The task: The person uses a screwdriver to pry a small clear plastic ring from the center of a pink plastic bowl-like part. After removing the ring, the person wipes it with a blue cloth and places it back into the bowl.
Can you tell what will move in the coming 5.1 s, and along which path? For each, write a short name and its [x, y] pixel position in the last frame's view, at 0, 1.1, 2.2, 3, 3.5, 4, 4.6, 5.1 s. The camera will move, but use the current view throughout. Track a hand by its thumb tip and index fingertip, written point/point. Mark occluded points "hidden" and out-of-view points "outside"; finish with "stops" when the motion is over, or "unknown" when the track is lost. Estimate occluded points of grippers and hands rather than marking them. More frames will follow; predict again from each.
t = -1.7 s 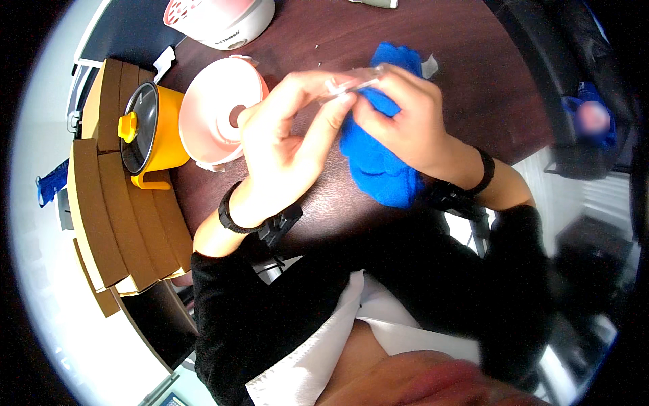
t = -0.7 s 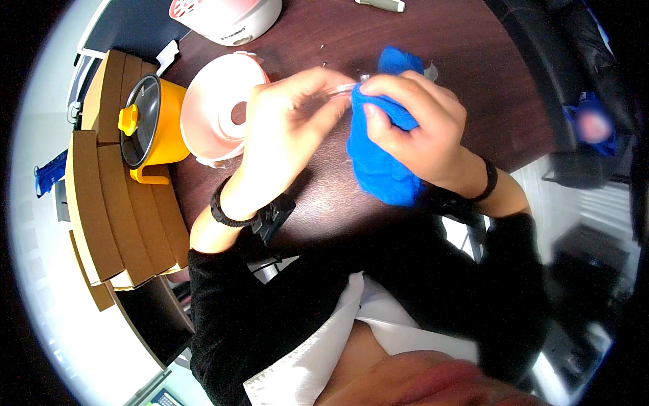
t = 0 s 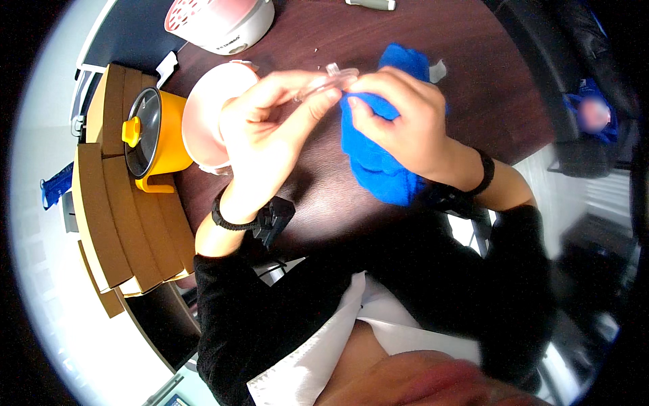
small clear plastic ring: [328, 83] [324, 82] [319, 82] [322, 82] [333, 68] [320, 74] [320, 77] [317, 63]
blue cloth: [385, 134] [382, 131] [379, 132] [379, 129] [381, 133] [376, 132] [376, 130] [371, 132]
left hand: [329, 96]/[327, 78] [326, 89]/[327, 77] [322, 90]/[320, 69] [330, 89]/[325, 80] [326, 84]/[314, 69] [330, 84]/[326, 63] [333, 84]/[322, 77] [318, 68]/[309, 43]
right hand: [356, 102]/[357, 90] [358, 93]/[359, 79] [362, 80]/[365, 63] [359, 84]/[363, 71] [345, 93]/[351, 82] [365, 74]/[368, 59] [358, 82]/[363, 67] [352, 88]/[355, 75]

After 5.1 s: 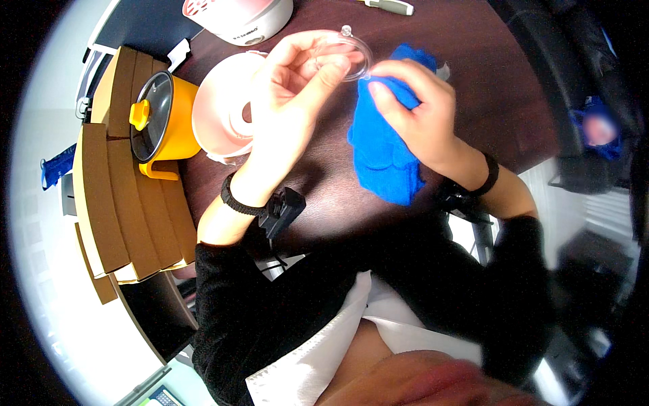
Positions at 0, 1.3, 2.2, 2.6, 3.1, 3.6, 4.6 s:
small clear plastic ring: [343, 58] [348, 69] [352, 62] [342, 63] [277, 111] [274, 147] [311, 149]
blue cloth: [388, 130] [386, 129] [388, 132] [388, 128] [380, 135] [376, 135] [359, 153]
left hand: [344, 62]/[335, 38] [354, 79]/[344, 47] [353, 68]/[347, 57] [340, 64]/[340, 54] [257, 94]/[278, 85] [246, 130]/[293, 115] [295, 136]/[331, 132]
right hand: [373, 86]/[377, 74] [389, 78]/[393, 65] [362, 107]/[363, 94] [382, 83]/[384, 68] [360, 114]/[356, 84] [359, 133]/[337, 102] [326, 166]/[311, 151]

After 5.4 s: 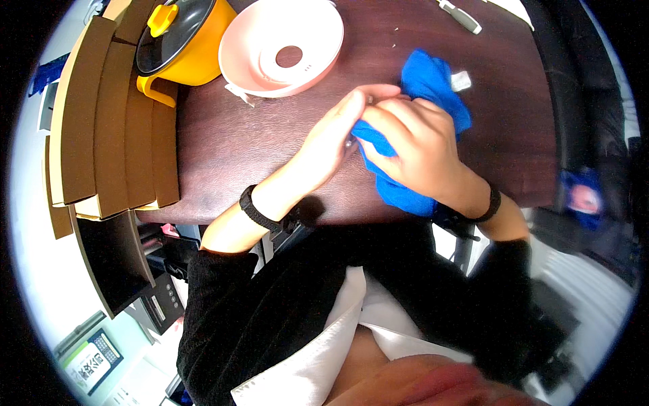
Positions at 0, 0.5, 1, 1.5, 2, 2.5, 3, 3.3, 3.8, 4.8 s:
small clear plastic ring: [353, 132] [358, 110] hidden hidden hidden hidden [351, 113] [339, 107] [314, 98] [286, 55]
blue cloth: [411, 137] [421, 139] [420, 140] [409, 146] [407, 149] [411, 153] [412, 148] [411, 149] [430, 138] [499, 106]
left hand: [353, 84]/[395, 92] [341, 81]/[376, 94] [355, 90]/[383, 88] [350, 89]/[385, 98] [354, 93]/[387, 102] [363, 106]/[382, 98] [338, 79]/[378, 87] [353, 86]/[388, 99] [306, 63]/[346, 71] [287, 46]/[295, 38]
right hand: [371, 140]/[370, 119] [378, 135]/[371, 119] [373, 131]/[369, 115] [371, 127]/[372, 105] [367, 136]/[368, 115] [373, 116]/[390, 105] [377, 120]/[389, 104] [365, 131]/[371, 113] [399, 124]/[399, 107] [516, 50]/[519, 45]

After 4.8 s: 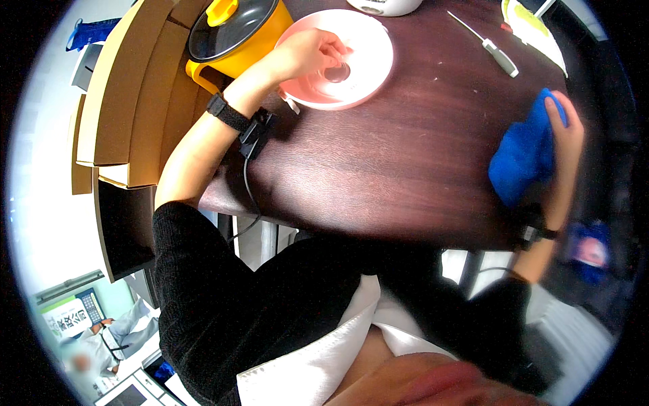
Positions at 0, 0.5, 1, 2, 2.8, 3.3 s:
left hand: [337, 60]/[345, 54] [337, 56]/[336, 54] [337, 55]/[340, 50] [341, 56]/[345, 51] [337, 72]/[336, 53] [342, 80]/[340, 59]

